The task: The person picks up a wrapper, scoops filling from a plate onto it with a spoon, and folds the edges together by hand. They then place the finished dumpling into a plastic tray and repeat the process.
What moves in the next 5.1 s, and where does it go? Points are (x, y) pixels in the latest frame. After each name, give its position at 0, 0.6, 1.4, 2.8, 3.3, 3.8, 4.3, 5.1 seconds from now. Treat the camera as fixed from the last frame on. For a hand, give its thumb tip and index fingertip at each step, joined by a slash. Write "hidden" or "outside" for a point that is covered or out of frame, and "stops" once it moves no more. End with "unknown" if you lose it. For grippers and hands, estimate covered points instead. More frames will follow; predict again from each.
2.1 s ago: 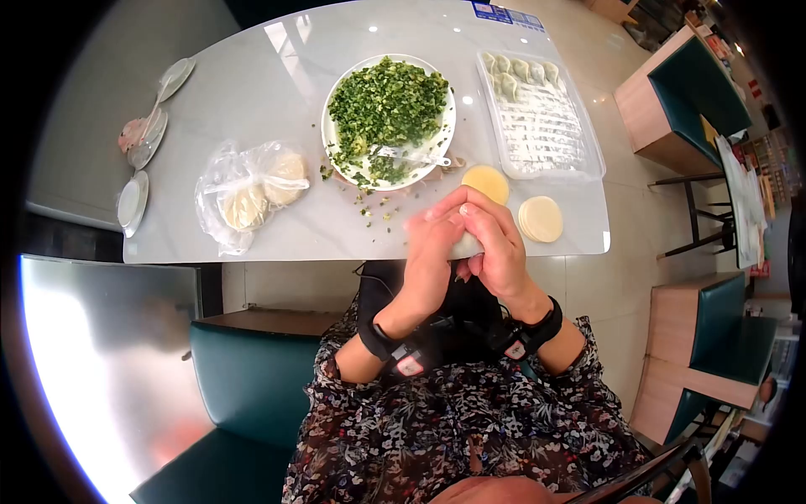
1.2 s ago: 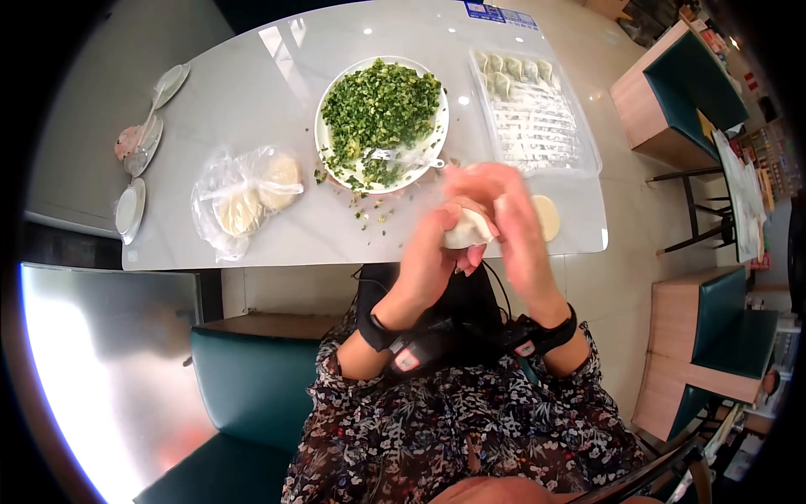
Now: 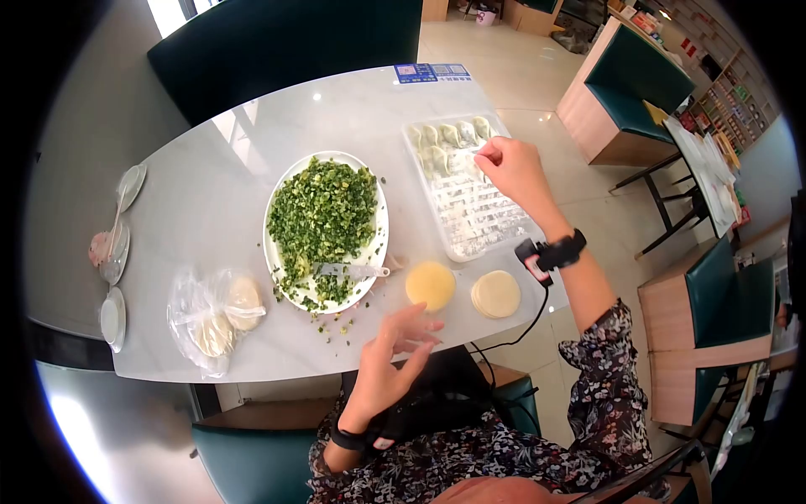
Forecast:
round dumpling wrapper: (496, 292) (496, 292) (491, 292) (423, 284) (420, 284) (420, 284) (440, 286) (412, 289)
left hand: (427, 343)/(420, 300) (403, 333)/(398, 301) (387, 371)/(381, 347) (371, 369)/(366, 345) (372, 365)/(370, 343) (368, 366)/(365, 344) (387, 337)/(384, 308) (362, 341)/(356, 313)
right hand: (482, 155)/(483, 155) (488, 143)/(490, 143) (504, 289)/(509, 271) (423, 315)/(417, 284) (434, 304)/(426, 274) (431, 304)/(412, 283) (468, 280)/(438, 270) (421, 304)/(405, 293)

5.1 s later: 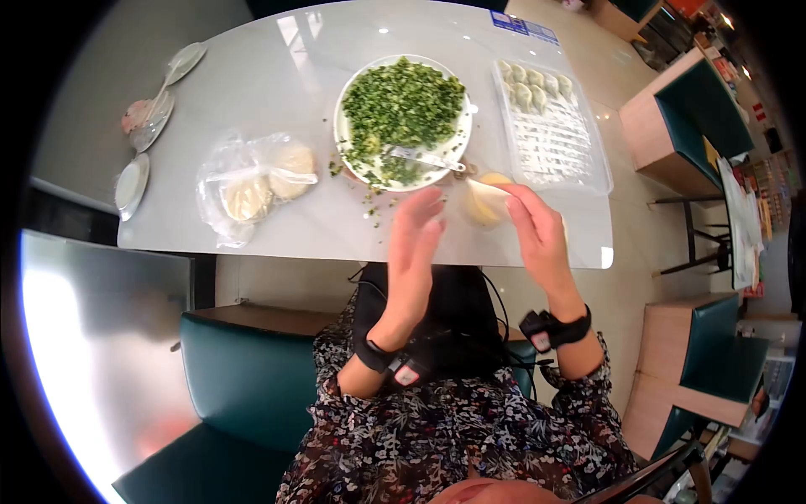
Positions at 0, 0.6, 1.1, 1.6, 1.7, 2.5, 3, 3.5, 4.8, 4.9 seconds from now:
round dumpling wrapper: (489, 190) (356, 235) (307, 232) (303, 222) (304, 223) (333, 190) (346, 186) (343, 189) stops
flat metal spoon: (426, 157) (421, 155) (420, 138) (456, 106) (454, 109) (400, 155) (391, 178) (395, 185) (377, 192) (376, 180)
left hand: (434, 220)/(433, 192) (340, 248)/(337, 227) (284, 231)/(296, 207) (278, 220)/(297, 197) (279, 219)/(300, 195) (318, 191)/(327, 167) (333, 180)/(334, 153) (326, 186)/(334, 152) (319, 186)/(331, 156) (319, 186)/(331, 156)
right hand: (503, 198)/(488, 186) (442, 156)/(443, 146) (430, 134)/(434, 133) (462, 106)/(464, 104) (458, 109)/(458, 107) (419, 160)/(416, 154) (398, 177)/(397, 173) (413, 197)/(401, 183) (387, 204)/(382, 199) (395, 191)/(389, 183)

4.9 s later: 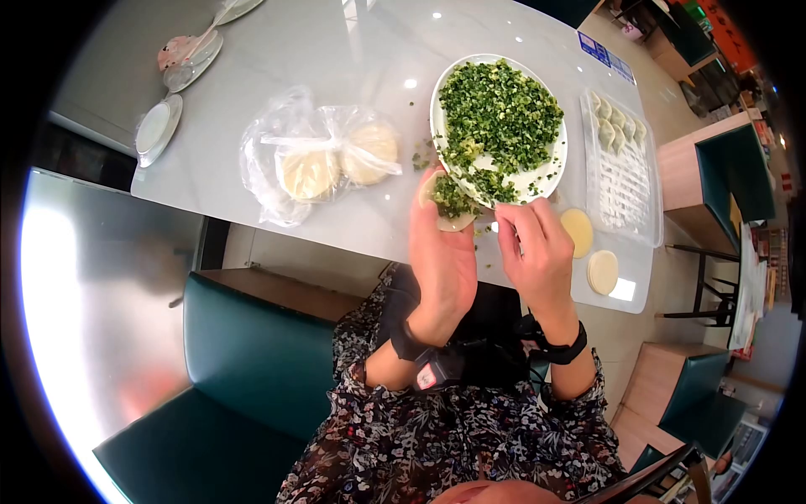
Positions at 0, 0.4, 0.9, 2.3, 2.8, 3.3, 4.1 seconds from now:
round dumpling wrapper: (448, 202) (445, 204) (438, 215) hidden (469, 251) (484, 254) (506, 275)
flat metal spoon: (484, 199) (477, 210) (499, 203) (514, 246) (520, 222) (524, 175) (524, 175)
left hand: (430, 194)/(442, 160) (424, 197)/(440, 164) (409, 209)/(431, 182) unknown
right hand: (506, 219)/(507, 212) (506, 235)/(499, 211) (526, 222)/(522, 212) (540, 243)/(536, 239) (554, 228)/(550, 225) (520, 265)/(516, 255) (529, 273)/(538, 265)

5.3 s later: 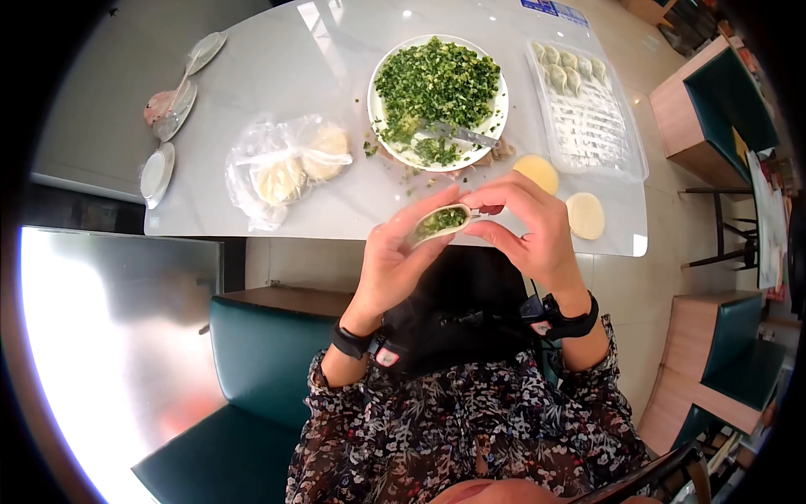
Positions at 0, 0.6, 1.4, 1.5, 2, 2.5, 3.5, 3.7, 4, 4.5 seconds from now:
round dumpling wrapper: (442, 222) (441, 222) (456, 224) (453, 223) (458, 215) (459, 217) (456, 227) (461, 222) (469, 214) (459, 226)
left hand: (446, 228)/(446, 185) (450, 227)/(454, 185) (472, 225)/(476, 165) (472, 223)/(473, 163) (472, 222)/(478, 189) (475, 225)/(482, 192) (471, 235)/(474, 207) (477, 236)/(476, 209) (478, 218)/(483, 188) (485, 230)/(484, 163)
right hand: (472, 216)/(474, 196) (474, 210)/(473, 197) (483, 214)/(481, 205) (484, 210)/(480, 205) (485, 208)/(480, 189) (481, 206)/(481, 195) (462, 224)/(450, 211) (460, 219)/(448, 211) (512, 173)/(498, 151) (487, 203)/(487, 196)

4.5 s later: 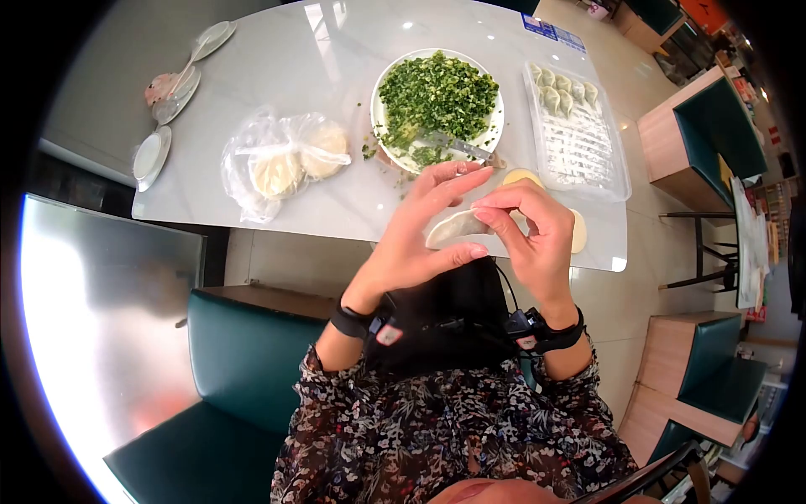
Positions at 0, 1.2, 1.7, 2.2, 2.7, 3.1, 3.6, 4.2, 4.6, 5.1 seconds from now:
round dumpling wrapper: (457, 227) (482, 255) (484, 267) (489, 238) (507, 258) (608, 144) (579, 108) stops
round dumpling wrapper: (578, 231) (578, 231) (578, 231) (578, 231) (578, 231) (578, 231) (578, 231) (578, 231) (572, 230) (542, 206)
left hand: (482, 231)/(484, 170) (470, 221)/(486, 232) (479, 240)/(488, 231) (471, 219)/(506, 230) (515, 260)/(541, 193) (510, 242)/(525, 188) (468, 217)/(470, 190) (478, 231)/(485, 211) (468, 255)/(472, 232) (451, 254)/(457, 230)
right hand: (483, 207)/(484, 201) (489, 211)/(455, 221) (493, 232)/(464, 233) (571, 211)/(546, 184) (541, 251)/(540, 240) (622, 148)/(621, 151) (588, 98)/(590, 102) (592, 232)/(600, 217) (585, 229)/(594, 221) (553, 188)/(560, 180)

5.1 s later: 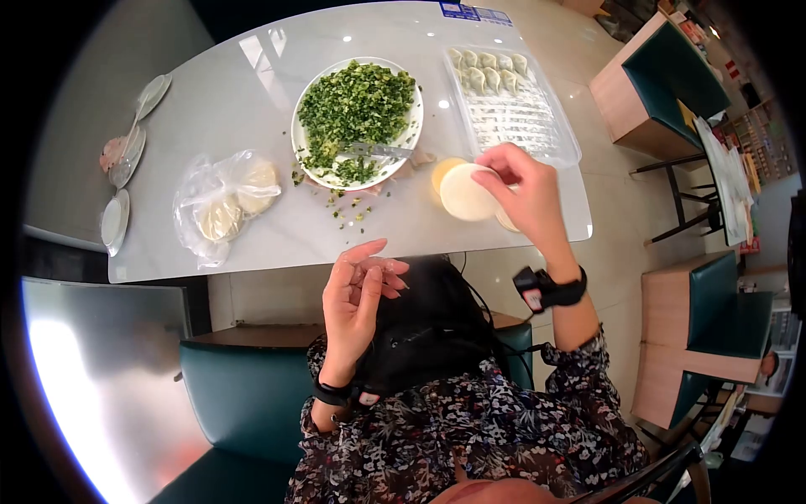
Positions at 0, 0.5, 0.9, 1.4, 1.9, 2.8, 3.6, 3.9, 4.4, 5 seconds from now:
round dumpling wrapper: (470, 192) (457, 180) (455, 182) (457, 181) (455, 182) (455, 182) (451, 182) (449, 182) (443, 182) (486, 143)
left hand: (376, 263)/(379, 238) (363, 263)/(368, 239) (352, 299)/(355, 274) (377, 305)/(381, 276) (339, 296)/(333, 256) (336, 340)/(327, 304) (351, 269)/(355, 243) (353, 262)/(359, 237) (358, 250)/(364, 226) (363, 247)/(373, 224)
right hand: (478, 170)/(484, 160) (465, 200)/(454, 170) (452, 208)/(447, 175) (460, 208)/(458, 173) (487, 192)/(486, 164) (497, 216)/(491, 191) (464, 203)/(456, 174) (464, 197)/(457, 184) (460, 188)/(456, 175) (501, 143)/(501, 147)

